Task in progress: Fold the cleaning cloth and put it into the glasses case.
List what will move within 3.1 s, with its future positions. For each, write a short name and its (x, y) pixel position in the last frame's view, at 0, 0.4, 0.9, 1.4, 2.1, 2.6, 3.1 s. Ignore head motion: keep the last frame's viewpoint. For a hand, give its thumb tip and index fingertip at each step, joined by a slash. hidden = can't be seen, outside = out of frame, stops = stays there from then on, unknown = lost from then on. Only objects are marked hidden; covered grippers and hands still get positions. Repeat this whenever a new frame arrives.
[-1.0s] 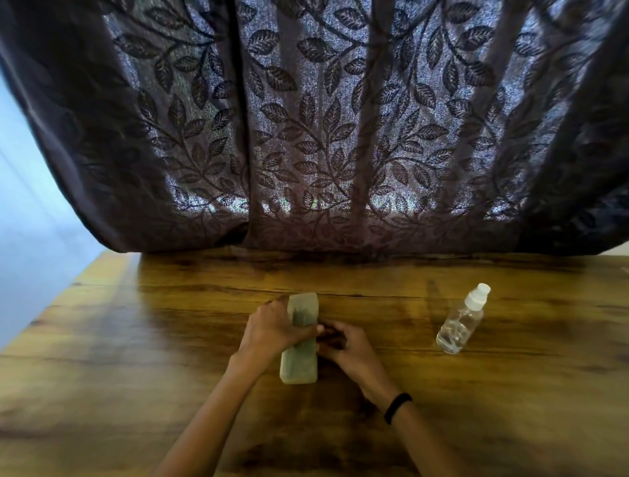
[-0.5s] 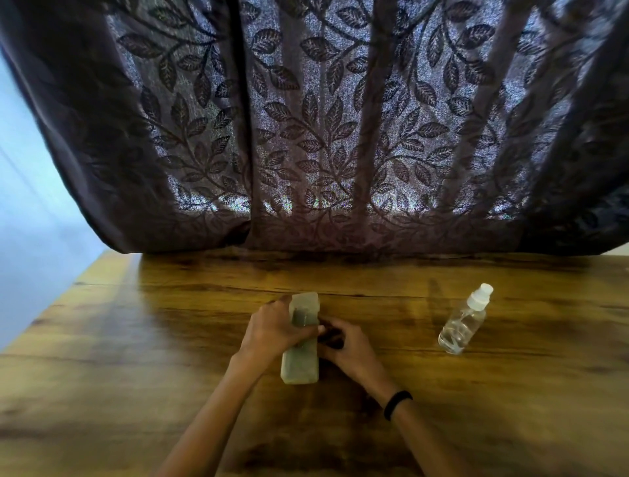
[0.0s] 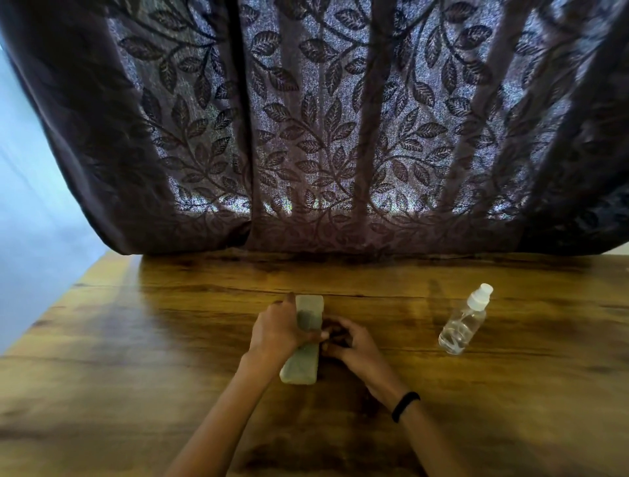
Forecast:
clear spray bottle with white nozzle: (465, 322) (465, 322) (465, 322) (465, 322) (443, 308) (334, 270) (333, 276)
left hand: (326, 330)/(294, 296) (331, 325)/(287, 281) (326, 314)/(285, 299) (424, 301)/(422, 275) (436, 298)/(436, 292) (316, 247)/(335, 268) (318, 258)/(327, 281)
right hand: (320, 343)/(323, 311) (319, 335)/(325, 310) (329, 330)/(333, 313) (451, 285)/(453, 271) (447, 315)/(458, 295) (346, 291)/(344, 255) (341, 293)/(351, 259)

